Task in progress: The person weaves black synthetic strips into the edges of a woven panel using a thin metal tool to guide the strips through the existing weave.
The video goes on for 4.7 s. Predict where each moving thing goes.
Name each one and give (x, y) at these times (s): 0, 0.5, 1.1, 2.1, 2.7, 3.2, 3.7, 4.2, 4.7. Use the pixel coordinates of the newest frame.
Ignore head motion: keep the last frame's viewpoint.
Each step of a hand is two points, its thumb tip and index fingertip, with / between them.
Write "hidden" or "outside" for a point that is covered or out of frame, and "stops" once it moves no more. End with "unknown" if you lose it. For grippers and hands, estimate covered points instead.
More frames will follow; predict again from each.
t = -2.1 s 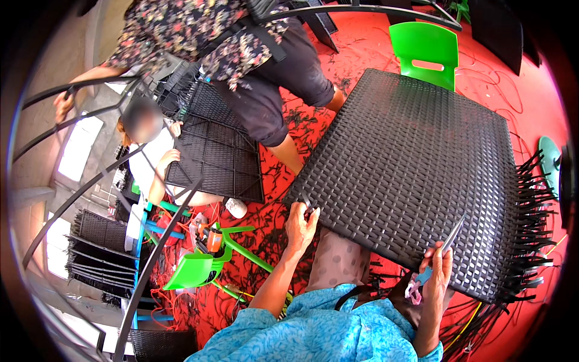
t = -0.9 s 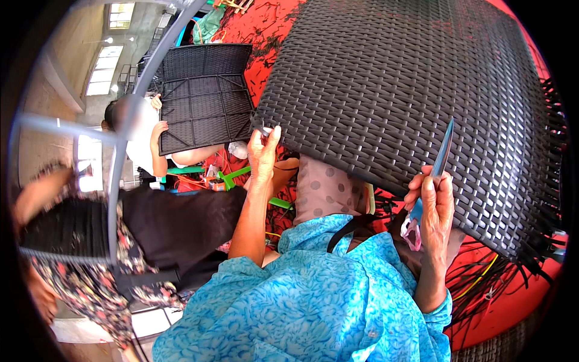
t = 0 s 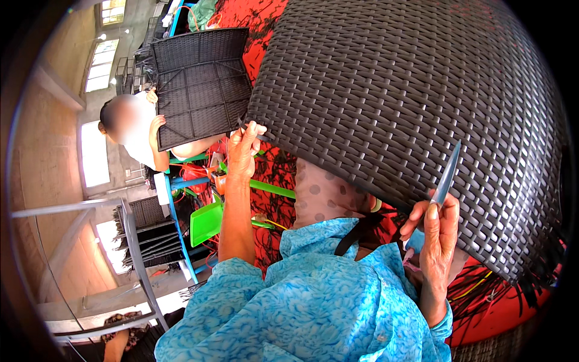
metal scissors with pink-wrapped handles: (436, 201) (438, 208) (330, 177) (322, 153) (317, 157) (318, 158) (309, 159) (300, 160) (304, 155)
long black synthetic weaving strip: (244, 127) (254, 136) (277, 139) (287, 128) (289, 127) (294, 142) (298, 147) (299, 141) (296, 137)
left hand: (251, 122)/(260, 126) (269, 140)/(267, 131) (282, 144)/(277, 131) (289, 141)/(280, 120) (290, 143)/(282, 121) (290, 142)/(282, 133) (288, 139)/(284, 133) (291, 141)/(284, 132) (293, 138)/(284, 129)
right hand: (435, 205)/(430, 190) (438, 209)/(432, 197) (350, 205)/(331, 173) (337, 183)/(325, 156) (334, 184)/(321, 153) (336, 183)/(327, 159) (327, 192)/(311, 157) (314, 183)/(309, 158) (324, 184)/(316, 156)

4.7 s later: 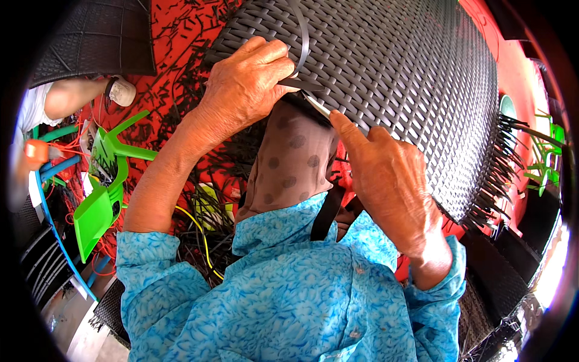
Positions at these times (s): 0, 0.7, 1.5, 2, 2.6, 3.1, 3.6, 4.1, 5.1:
metal scissors with pink-wrapped handles: (326, 113) (328, 116) (326, 108) (332, 110) (368, 131) (349, 121) (344, 113) (343, 113) (366, 121)
long black synthetic weaving strip: (301, 85) (302, 87) (303, 79) (296, 71) (282, 60) (280, 62) (273, 74) (278, 92) (260, 133)
left hand: (288, 86)/(287, 69) (281, 85)/(288, 71) (292, 80)/(287, 66) (293, 78)/(281, 58) (281, 67)/(280, 61) (278, 64)/(278, 55) (273, 49)/(269, 62) (272, 94)/(257, 95) (122, 92)/(126, 81)
right hand: (361, 154)/(353, 118) (362, 158)/(348, 119) (351, 136)/(354, 128) (348, 134)/(340, 107) (385, 146)/(393, 148) (367, 128)/(379, 136) (360, 114)/(374, 122) (358, 114)/(370, 121) (429, 195)/(427, 194)

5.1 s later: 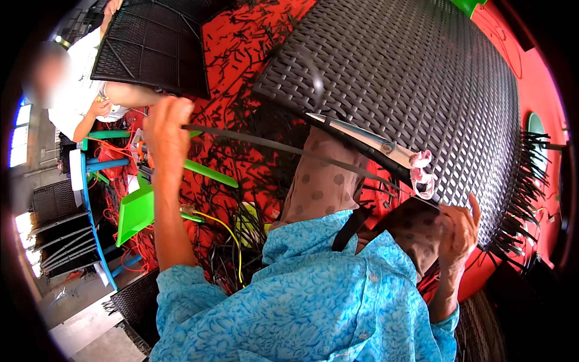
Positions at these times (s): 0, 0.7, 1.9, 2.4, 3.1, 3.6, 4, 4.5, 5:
metal scissors with pink-wrapped handles: (378, 143) (378, 143) (378, 143) (378, 143) (378, 143) (382, 148) (377, 147) (388, 156) (398, 165)
long black synthetic weaving strip: (289, 149) (508, 119) hidden (365, 127) (325, 143) (313, 118) (312, 119) (321, 122) (331, 120)
left hand: (183, 109)/(187, 100) (438, 49)/outside unknown
right hand: (445, 213)/(444, 211) (493, 286)/(489, 280) (483, 275)/(478, 271) (468, 223)/(457, 224) (343, 144)/(347, 143) (409, 155)/(412, 148) (393, 160)/(399, 143) (400, 169)/(403, 151) (413, 173)/(416, 172)

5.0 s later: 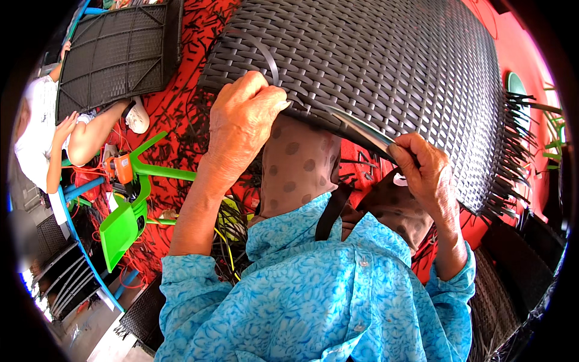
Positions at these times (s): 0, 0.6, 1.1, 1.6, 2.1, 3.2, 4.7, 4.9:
metal scissors with pink-wrapped handles: (378, 139) (387, 157) (378, 164) (379, 152) (380, 154) (362, 147) (393, 147) (393, 147)
long black synthetic weaving strip: (295, 100) (310, 107) (286, 87) (315, 119) (325, 119) (322, 110) (316, 154) (315, 163)
left hand: (279, 101)/(281, 94) (297, 106)/(299, 101) outside (306, 108)/(310, 101) (311, 107)/(309, 103) (314, 98)/(311, 97) (357, 196)/(403, 163) (346, 213)/(398, 169)
right hand: (395, 147)/(399, 145) (393, 180)/(398, 149) (399, 190)/(393, 164) (413, 179)/(405, 155) (407, 179)/(401, 161) (386, 178)/(381, 154) (339, 226)/(346, 190) (354, 209)/(353, 197)

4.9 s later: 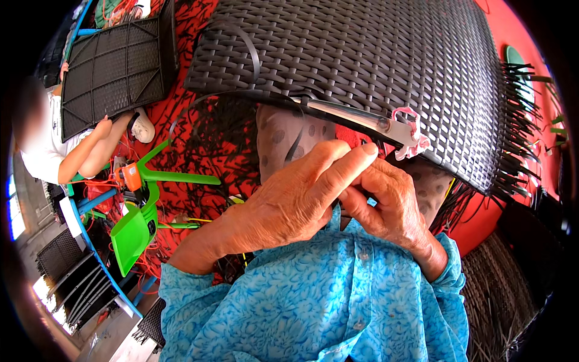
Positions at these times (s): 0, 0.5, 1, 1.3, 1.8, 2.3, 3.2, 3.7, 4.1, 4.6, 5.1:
metal scissors with pink-wrapped handles: (371, 121) (371, 121) (372, 120) (372, 119) (376, 122) (376, 122) (379, 138) (390, 150) (417, 169) (409, 189) (377, 213)
long black synthetic weaving strip: (294, 147) (226, 133) (319, 86) (299, 83) (295, 100) (291, 98) (306, 96) (319, 108) (378, 84) (339, 124) (344, 123)
left hand: (335, 196)/(374, 140) (211, 206)/(216, 197) (318, 122)/(312, 112) (313, 112)/(292, 91) (283, 106)/(274, 104) (277, 96)/(262, 96) (292, 96)/(293, 92) (311, 107)/(314, 100) (375, 78)/(373, 72) (343, 123)/(316, 101) (338, 124)/(339, 109)
right hand: (341, 190)/(338, 178) (385, 136)/(399, 106) (384, 131)/(385, 111) (382, 130)/(385, 110) (258, 173)/(238, 139) (317, 190)/(308, 174) (397, 150)/(392, 142) (413, 158)/(400, 154) (438, 178)/(430, 170) (432, 198)/(424, 179) (388, 222)/(386, 207)

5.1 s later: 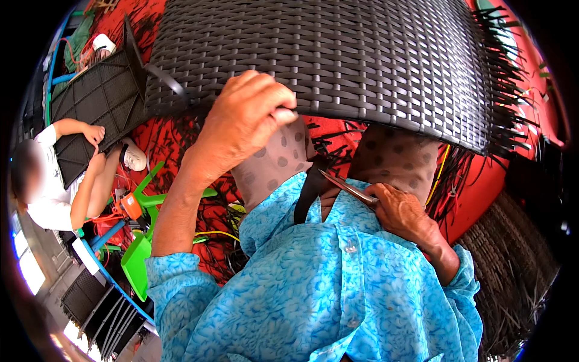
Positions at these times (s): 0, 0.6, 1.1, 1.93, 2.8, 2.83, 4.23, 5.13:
metal scissors with pink-wrapped handles: (364, 196) (386, 175) (365, 142) (355, 125) (334, 120) (332, 120) (342, 100) (340, 97)
long black synthetic weaving strip: (295, 114) (279, 113) (280, 107) (294, 101) (272, 103) (272, 102) (272, 95) (282, 107)
left hand: (289, 116)/(286, 102) (281, 97)/(283, 92) (281, 98)/(282, 88) (277, 97)/(283, 88) (275, 92)/(279, 86) (276, 92)/(280, 86) (275, 88)/(276, 82) (272, 103)/(273, 94)
right hand: (378, 203)/(373, 188) (394, 197)/(391, 167) (389, 166)/(382, 144) (386, 147)/(376, 127) (370, 140)/(358, 122) (370, 140)/(358, 122) (369, 116)/(357, 99) (347, 106)/(345, 82)

